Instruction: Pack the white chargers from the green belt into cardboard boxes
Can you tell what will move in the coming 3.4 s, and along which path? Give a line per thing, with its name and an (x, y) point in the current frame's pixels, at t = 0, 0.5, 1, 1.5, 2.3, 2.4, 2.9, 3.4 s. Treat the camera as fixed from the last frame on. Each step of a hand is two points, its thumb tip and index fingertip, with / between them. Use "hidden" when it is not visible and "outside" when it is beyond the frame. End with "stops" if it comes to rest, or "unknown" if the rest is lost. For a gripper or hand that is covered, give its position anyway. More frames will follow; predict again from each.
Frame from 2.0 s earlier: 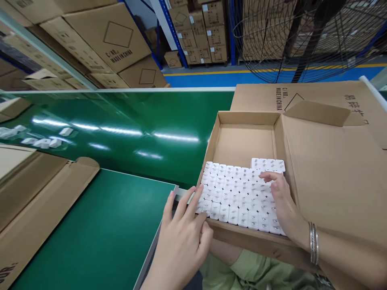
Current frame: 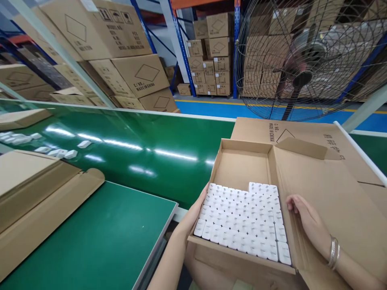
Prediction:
open shallow cardboard box: (245, 197) (251, 199) stops
left hand: (205, 189)/(212, 184) (210, 190)/(216, 183) (207, 217)/(213, 208) (202, 219)/(210, 210) (202, 212)/(208, 208) (203, 212)/(209, 206) (203, 223)/(209, 218) (206, 232)/(208, 227)
right hand: (295, 198)/(288, 205) (301, 201)/(294, 207) (238, 180)/(235, 184) (216, 186)/(219, 190) (208, 188)/(214, 195) (206, 193)/(214, 198) stops

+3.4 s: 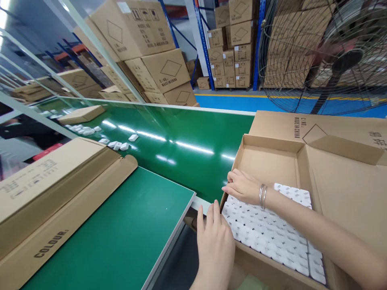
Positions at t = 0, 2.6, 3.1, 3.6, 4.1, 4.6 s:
left hand: (222, 224)/(223, 220) (287, 261)/(290, 259) (287, 257)/(290, 262) (281, 253)/(279, 254) (285, 257)/(277, 264) (267, 245)/(267, 251)
right hand: (223, 186)/(231, 193) (317, 256)/(323, 267) (322, 263)/(327, 274) (314, 269)/(321, 277) (314, 265)/(321, 279) (316, 272)/(321, 279)

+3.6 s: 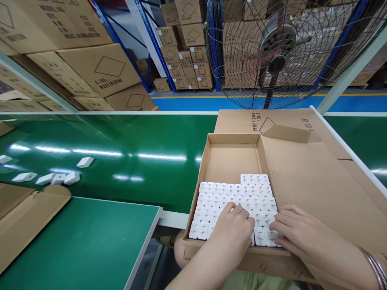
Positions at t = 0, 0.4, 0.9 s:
left hand: (248, 234)/(247, 235) (252, 236)/(246, 244) (236, 232)/(237, 237)

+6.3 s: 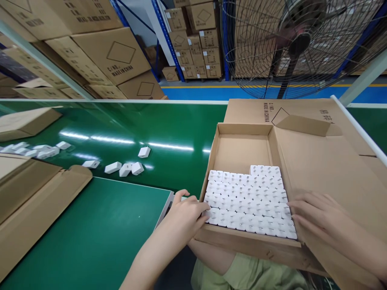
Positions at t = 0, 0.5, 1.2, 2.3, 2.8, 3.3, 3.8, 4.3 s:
bunch of three white chargers: (136, 165) (136, 165) (136, 165) (136, 165) (136, 165) (156, 166) (159, 162) (168, 159)
left hand: (205, 208)/(207, 216) (260, 211)/(259, 211) (265, 207)/(265, 215) (254, 205)/(257, 214) (250, 202)/(255, 196) (150, 175)/(157, 168) (167, 166)/(159, 161) (177, 169)/(170, 166)

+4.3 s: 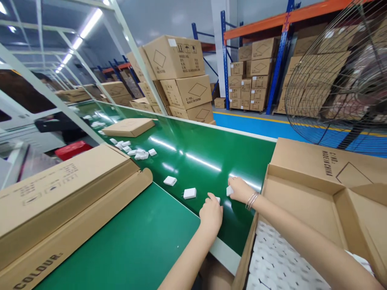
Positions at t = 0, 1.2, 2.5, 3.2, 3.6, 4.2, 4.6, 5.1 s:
bunch of three white chargers: (223, 197) (225, 211) outside (316, 240) (301, 235) (305, 247) hidden hidden
pair of white chargers: (180, 187) (186, 193) (191, 192) (199, 195) (195, 197) (203, 198) outside (327, 263)
left hand: (219, 203)/(211, 196) (216, 208)/(222, 195) (202, 195)/(201, 190) (201, 196)/(200, 190) (193, 198)/(196, 192) (199, 204)/(206, 196) (270, 286)/(280, 265) (299, 253)/(300, 233)
right hand: (229, 192)/(230, 186) (226, 222)/(222, 199) (310, 232)/(293, 250) (315, 217)/(297, 214) (291, 230)/(290, 228) (287, 225)/(292, 238) (287, 225)/(291, 238) (299, 220)/(291, 231)

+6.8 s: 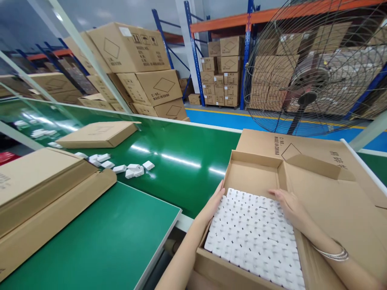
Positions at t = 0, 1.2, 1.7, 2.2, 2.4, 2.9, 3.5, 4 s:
white USB charger: (134, 168) (134, 168) (137, 164) (147, 161) (190, 158) (229, 181) (231, 170) (227, 185)
left hand: (224, 187)/(225, 178) (159, 198)/(164, 196) (145, 176)/(150, 169) (154, 167)/(158, 166) (194, 172)/(195, 167) (230, 199)/(240, 191) (228, 180)/(229, 167) (229, 179)/(225, 181)
right hand: (276, 192)/(268, 193) (241, 186)/(241, 200) (242, 191)/(239, 194) (239, 189)/(242, 200) stops

